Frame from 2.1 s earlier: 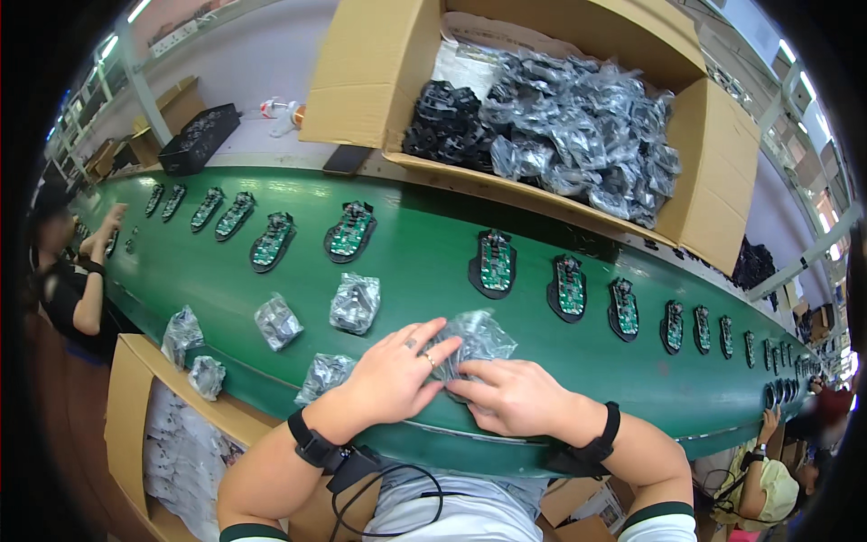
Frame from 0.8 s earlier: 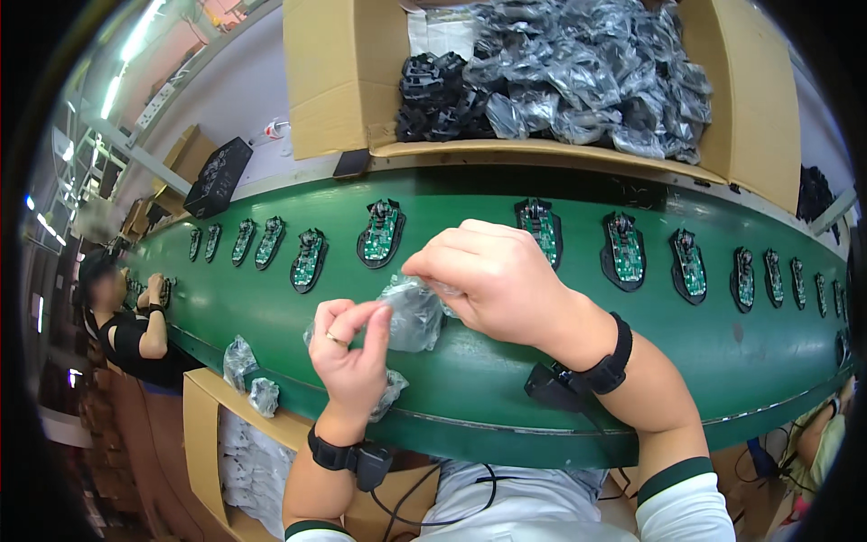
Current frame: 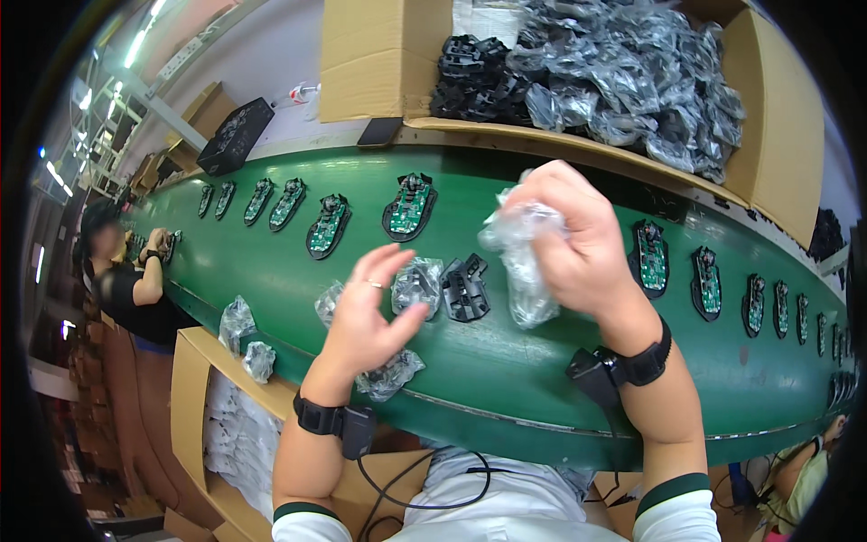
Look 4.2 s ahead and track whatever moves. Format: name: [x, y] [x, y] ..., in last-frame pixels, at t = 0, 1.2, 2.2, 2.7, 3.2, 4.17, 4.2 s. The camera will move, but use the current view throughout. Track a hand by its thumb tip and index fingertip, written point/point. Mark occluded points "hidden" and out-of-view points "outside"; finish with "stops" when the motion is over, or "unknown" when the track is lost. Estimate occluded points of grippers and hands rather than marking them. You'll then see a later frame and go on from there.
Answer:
clear plastic bag: [526, 264] [508, 333] [509, 290] [535, 279] [516, 361] [522, 334] [524, 335]
clear plastic bag: [419, 286] [432, 304] [450, 271] [504, 254] hidden hidden hidden
clear plastic bag: [390, 373] [390, 373] [390, 373] [390, 373] [423, 328] [417, 320] [418, 324]
black plastic part: [419, 286] [424, 309] [421, 293] [406, 239] stops
black plastic part: [390, 373] [390, 373] [390, 373] [390, 373] [420, 331] [423, 334] [424, 341]
left hand: [418, 305]/[410, 252] [406, 287]/[407, 261] [386, 273]/[384, 266] [450, 360]/[432, 312] [430, 328]/[415, 262] [399, 298]/[405, 262] [399, 298]/[408, 264]
right hand: [533, 225]/[504, 206] [474, 304]/[466, 284] [486, 246]/[485, 227] [534, 247]/[541, 239] [472, 363]/[470, 338] [485, 297]/[475, 247] [483, 305]/[472, 254]

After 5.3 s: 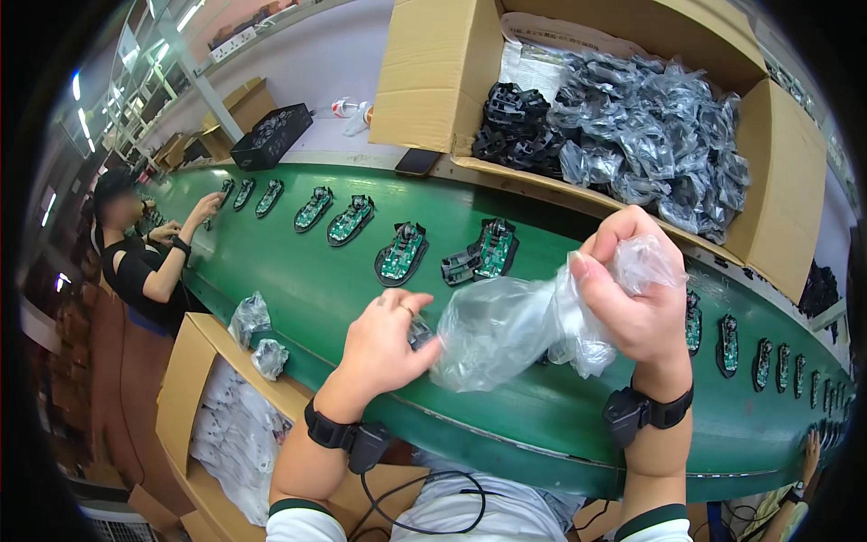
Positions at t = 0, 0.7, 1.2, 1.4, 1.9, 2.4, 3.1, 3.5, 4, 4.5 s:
clear plastic bag: [593, 318] [524, 384] [538, 371] [540, 369] [558, 370] [575, 375] [538, 393] [540, 350] [541, 360] [548, 422]
clear plastic bag: [494, 332] [482, 403] [470, 359] [487, 340] [498, 390] hidden hidden hidden hidden hidden
clear plastic bag: [419, 333] [454, 338] [454, 306] [472, 291] [477, 321] [506, 338] [489, 325] [447, 304] [488, 331] [530, 408]
black plastic part: [419, 333] [459, 338] [455, 310] [470, 290] [471, 327] [499, 349] stops
left hand: [434, 338]/[427, 295] [429, 358]/[439, 334] [419, 301]/[410, 267] [424, 301]/[430, 272] [433, 323]/[440, 302] [429, 340]/[429, 334] [481, 375]/[486, 338] [420, 312]/[422, 306] [474, 354]/[478, 335] [504, 439]/[529, 435]
right hand: [576, 261]/[583, 249] [483, 347]/[495, 337] [501, 304]/[490, 274] [523, 292]/[516, 240] [529, 315]/[518, 307] [572, 276]/[553, 269] [534, 317]/[517, 289] [540, 308]/[538, 282] [522, 343]/[532, 333] [511, 405]/[521, 387]

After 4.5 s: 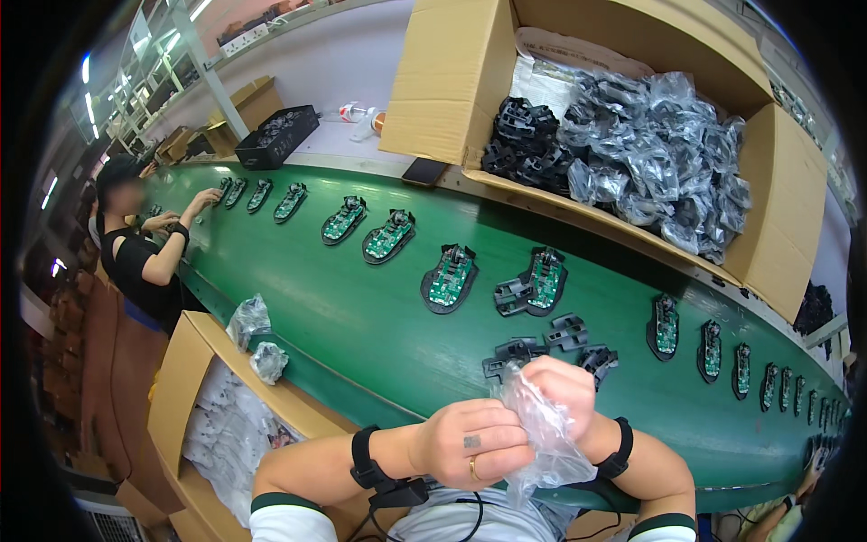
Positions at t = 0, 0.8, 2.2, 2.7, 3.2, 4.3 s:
clear plastic bag: [549, 434] [549, 402] [556, 390] [510, 419] [508, 365] [494, 297]
clear plastic bag: [531, 420] [483, 356] [502, 308] [504, 320] [496, 299] [491, 292]
left hand: [505, 450]/[531, 447] [455, 348]/[469, 337] [449, 321]/[451, 318] [466, 352]/[463, 349] [500, 392]/[490, 355] [495, 385]/[491, 363]
right hand: [513, 417]/[523, 399] [557, 342]/[550, 345] [538, 337]/[536, 336] [481, 375]/[485, 308] [520, 309]/[513, 279] [492, 304]/[496, 268]

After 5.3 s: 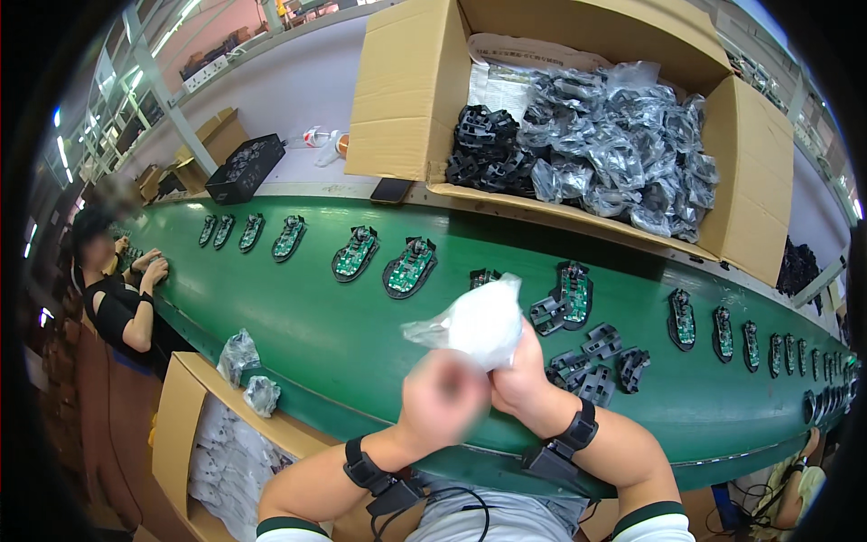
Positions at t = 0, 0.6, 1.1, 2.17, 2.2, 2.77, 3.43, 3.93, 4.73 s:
clear plastic bag: [481, 322] [465, 344] [450, 336] [341, 410] [311, 431] hidden hidden hidden hidden
clear plastic bag: [477, 322] [463, 344] [450, 336] [341, 410] [311, 431] hidden hidden hidden hidden
black plastic part: [601, 341] [601, 341] [601, 341] [601, 341] [601, 341] [601, 341] [601, 341] [635, 357] [638, 361]
black plastic part: [549, 314] [549, 314] [549, 314] [549, 314] [549, 314] [549, 314] [549, 314] [549, 314] [592, 358]
black plastic part: [633, 369] [633, 369] [633, 369] [633, 369] [633, 369] [633, 369] [633, 369] [641, 376] [652, 385]
black plastic part: [570, 370] [570, 370] [570, 370] [570, 370] [570, 370] [570, 370] [570, 370] [594, 391] [615, 376]
left hand: [475, 383]/[466, 369] [483, 387]/[485, 375] [486, 391]/[473, 395] [354, 446]/[289, 404] [331, 462]/[264, 430] outside outside/[236, 540] unknown
right hand: [486, 316]/[475, 300] [460, 353]/[468, 321] [471, 339]/[463, 321] [405, 435]/[388, 411] [406, 453]/[387, 436] [427, 437]/[427, 440] [408, 494]/[399, 489] [592, 423]/[620, 354] [614, 416]/[634, 346]

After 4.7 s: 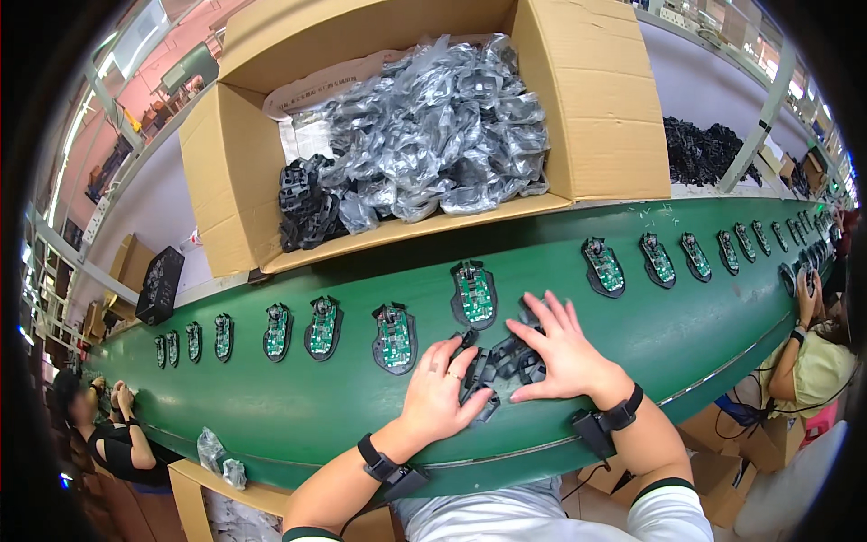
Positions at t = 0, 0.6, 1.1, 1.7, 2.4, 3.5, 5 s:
black plastic part: [522, 339] [457, 404] [275, 187] hidden hidden hidden hidden
black plastic part: [467, 355] [454, 404] [275, 204] hidden hidden hidden hidden
black plastic part: [531, 366] [456, 411] hidden hidden hidden hidden hidden
black plastic part: [499, 363] [452, 410] hidden hidden hidden hidden hidden
clear plastic bag: [210, 449] [210, 449] [210, 449] [215, 452] [228, 398] [277, 410] [405, 434]
clear plastic bag: [233, 473] [233, 473] [233, 473] [233, 473] [226, 428] [246, 450] [367, 435]
black plastic part: hidden hidden hidden [204, 458] [212, 409] [256, 434] [271, 453]
black plastic part: hidden hidden hidden hidden [231, 425] hidden [371, 435]
left hand: [488, 398]/[472, 347] [452, 417]/[443, 377] [262, 212]/[216, 174] [237, 459]/[207, 444] [217, 404]/[218, 408] [244, 407]/[253, 433] [340, 392]/[370, 403]
right hand: [515, 400]/[510, 326] [435, 430]/[448, 382] [256, 150]/[289, 96] outside [409, 463]/[398, 460] [405, 415]/[399, 407] [395, 448]/[378, 438]

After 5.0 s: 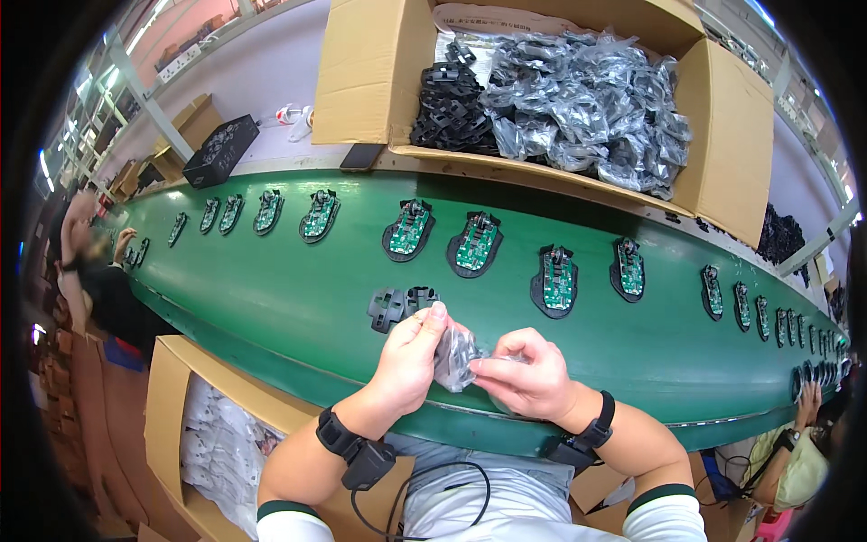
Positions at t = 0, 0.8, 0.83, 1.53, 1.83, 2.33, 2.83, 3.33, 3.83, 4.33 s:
clear plastic bag: [501, 369] [435, 388] [429, 390] [444, 361] [457, 342] [453, 339] [448, 337] [442, 346] [401, 317] [432, 332]
clear plastic bag: [457, 358] [404, 318] [405, 315] [406, 296] [406, 300] [386, 280] [395, 308] [394, 301] [417, 276] [438, 330]
black plastic part: [457, 360] [433, 307] [437, 305] [450, 284] [452, 292] [440, 275] [443, 310] [447, 306] [440, 289] [433, 272]
left hand: [434, 304]/[460, 327] [385, 276]/[413, 285] [390, 276]/[414, 283] [415, 277]/[419, 263] [399, 271]/[399, 258] [387, 271]/[385, 269] [385, 269]/[384, 272] [383, 268]/[383, 271] [468, 351]/[438, 292] [450, 347]/[456, 323]
right hand: [478, 382]/[475, 363] [452, 331]/[451, 323] [452, 327]/[449, 320] [457, 281]/[453, 256] [444, 283]/[450, 277] [425, 259]/[434, 258] [424, 283]/[436, 280] [429, 258]/[430, 255] [454, 217]/[437, 232] [433, 337]/[424, 310]

